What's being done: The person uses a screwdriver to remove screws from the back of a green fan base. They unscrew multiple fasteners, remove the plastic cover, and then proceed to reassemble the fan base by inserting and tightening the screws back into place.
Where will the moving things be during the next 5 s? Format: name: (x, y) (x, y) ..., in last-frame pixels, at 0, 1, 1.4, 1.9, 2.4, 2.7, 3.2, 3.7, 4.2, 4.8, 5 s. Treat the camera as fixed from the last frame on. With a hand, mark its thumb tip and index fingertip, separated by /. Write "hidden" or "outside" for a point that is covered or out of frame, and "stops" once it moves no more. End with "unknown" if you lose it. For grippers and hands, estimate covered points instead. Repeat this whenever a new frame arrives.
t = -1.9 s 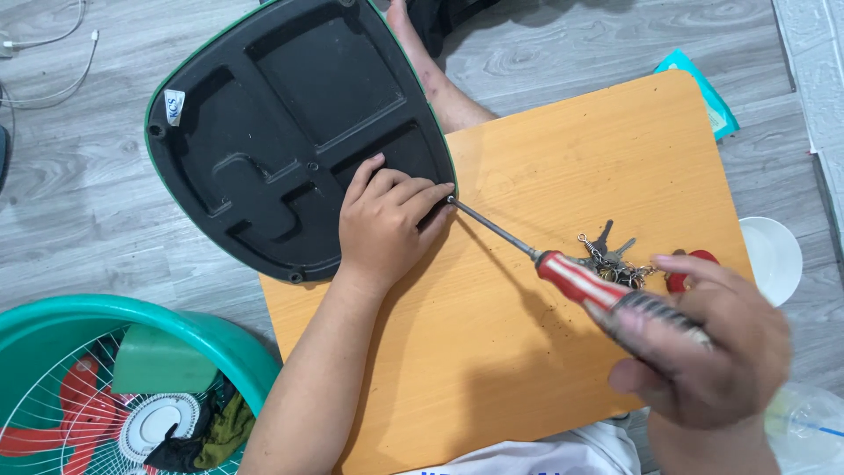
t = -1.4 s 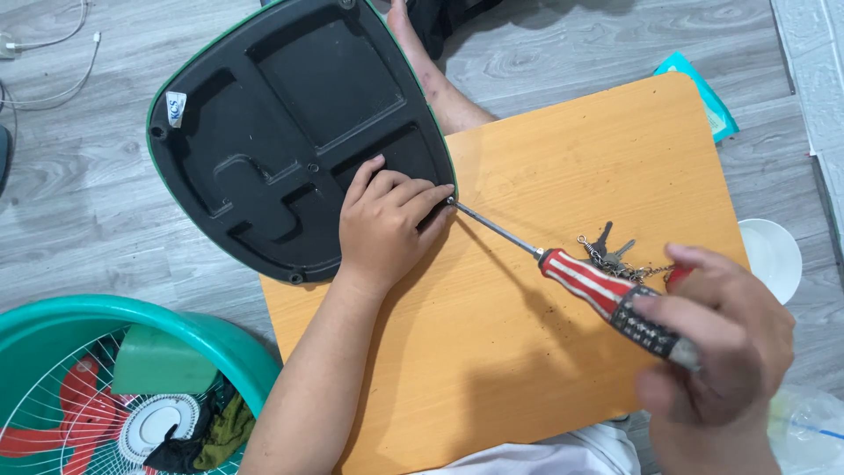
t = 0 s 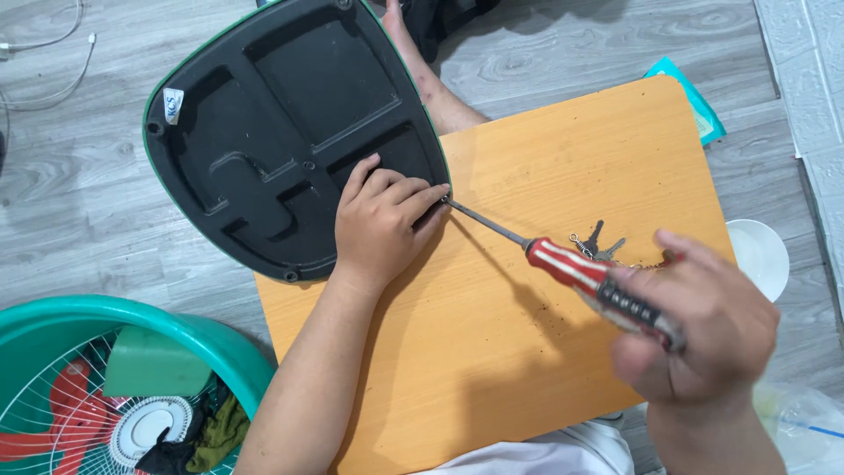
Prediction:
screwdriver with stars-and-stripes handle: (570, 268) (559, 257) (547, 266) (533, 289) (559, 254) (541, 262) (530, 269) (515, 270) (524, 260) (483, 335) (483, 335)
left hand: (442, 199)/(439, 186) (444, 196)/(444, 185) (444, 197)/(445, 184) (441, 199)/(442, 184) (442, 198)/(440, 185) (442, 198)/(442, 183) (440, 198)/(442, 183) (439, 197)/(440, 182) (438, 199)/(438, 186) (426, 201)/(435, 198) (422, 204)/(432, 206)
right hand: (600, 359)/(632, 274) (577, 343)/(616, 272) (558, 343)/(615, 295) (563, 363)/(570, 356) (610, 330)/(618, 276) (570, 329)/(586, 291) (559, 345)/(551, 308) (546, 357)/(530, 332) (557, 349)/(544, 311) (839, 400)/(838, 388) (668, 356)/(686, 344)

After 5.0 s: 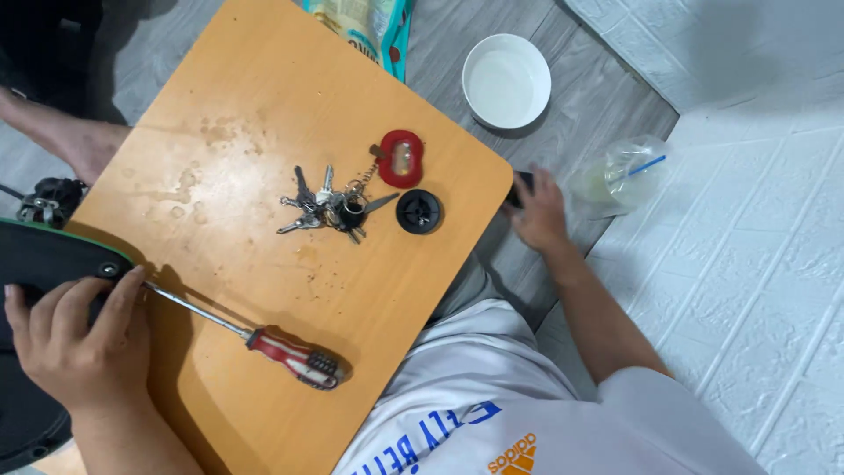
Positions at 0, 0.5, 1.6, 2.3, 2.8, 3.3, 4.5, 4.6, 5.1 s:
screwdriver with stars-and-stripes handle: (264, 343) (264, 343) (264, 343) (297, 295) (298, 260) (265, 279) (254, 262) stops
left hand: (126, 272)/(131, 268) (95, 293)/(101, 297) (120, 297)/(102, 296) (76, 303)/(58, 299) (88, 288)/(68, 288) (93, 287)/(76, 284) (97, 285)/(78, 282) (100, 285)/(79, 281) (93, 286)/(68, 279)
right hand: (510, 199)/(519, 177) (509, 210)/(522, 161) (561, 180)/(570, 167) (335, 326)/(335, 311) (338, 280)/(363, 253) (304, 305)/(324, 286) (286, 278)/(310, 252) (287, 276)/(312, 248) (293, 277)/(318, 247)

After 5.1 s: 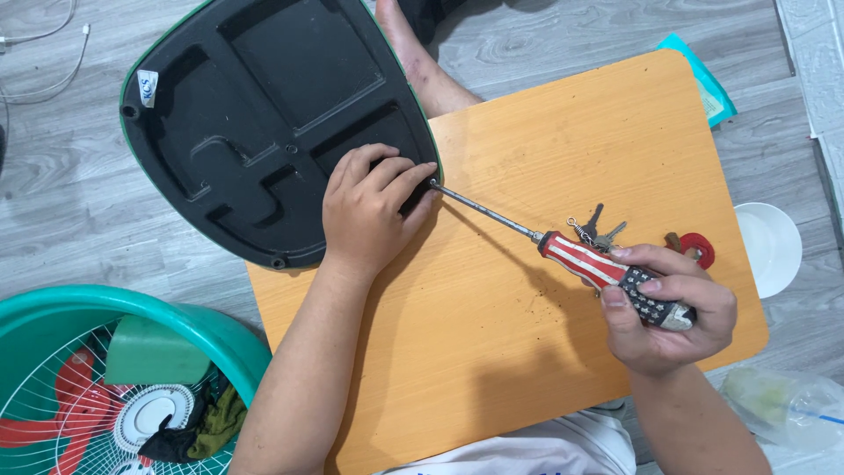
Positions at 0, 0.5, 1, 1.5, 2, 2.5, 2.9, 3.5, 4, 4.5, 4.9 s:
screwdriver with stars-and-stripes handle: (570, 255) (572, 252) (576, 243) (584, 232) (586, 230) (567, 253) (570, 263) (557, 259) (554, 260) (523, 268) (494, 274)
right hand: (607, 291)/(664, 288) (609, 286)/(667, 285) (625, 267)/(677, 269) (642, 248)/(689, 245) (644, 246)/(691, 242) (598, 286)/(653, 286) (598, 300)/(660, 303) (580, 296)/(642, 307) (578, 295)/(637, 308) (555, 348)/(564, 340) (522, 338)/(499, 324)

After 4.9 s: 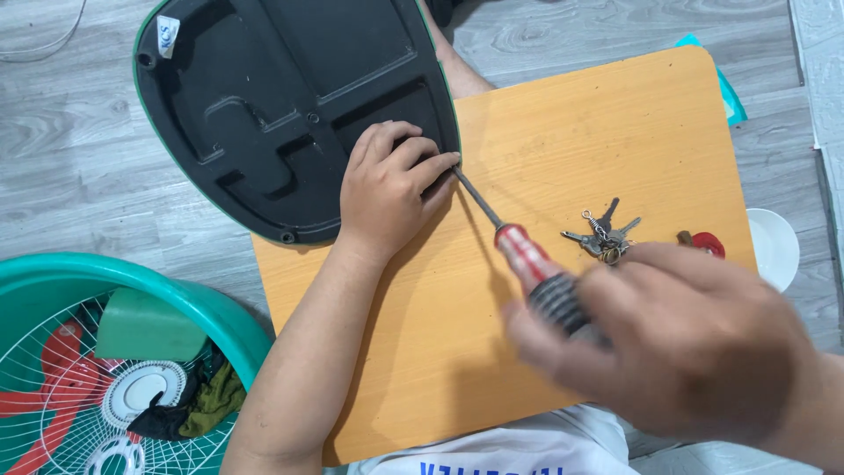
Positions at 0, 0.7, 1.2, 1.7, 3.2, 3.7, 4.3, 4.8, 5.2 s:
screwdriver with stars-and-stripes handle: (525, 257) (553, 220) (549, 223) (550, 215) (536, 218) (538, 209) (543, 207) (538, 221) (549, 221)
right hand: (547, 324)/(526, 308) (598, 293)/(594, 251) (611, 305)/(601, 266) (596, 293)/(586, 247) (565, 282)/(549, 223) (560, 263)/(584, 215) (550, 248)/(588, 203) (551, 272)/(588, 218) (551, 248)/(623, 228)

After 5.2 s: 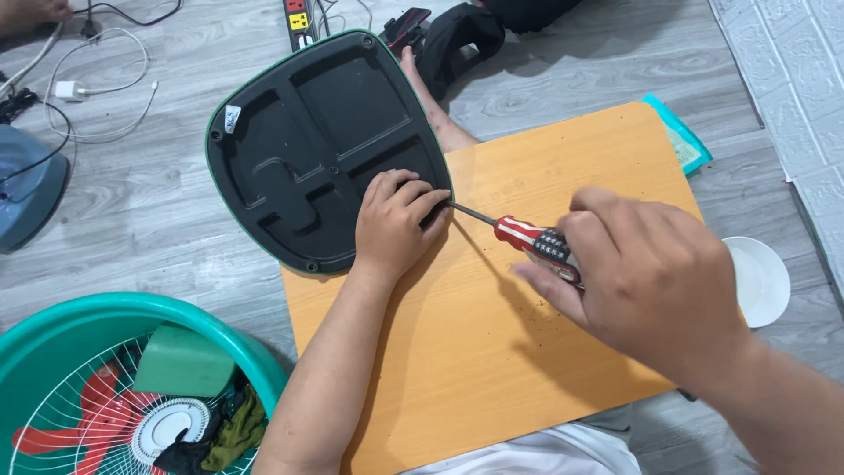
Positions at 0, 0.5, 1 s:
screwdriver with stars-and-stripes handle: (520, 234) (504, 252) (519, 250)
right hand: (525, 257)/(577, 234) (516, 288)/(555, 259) (540, 268)/(589, 263)

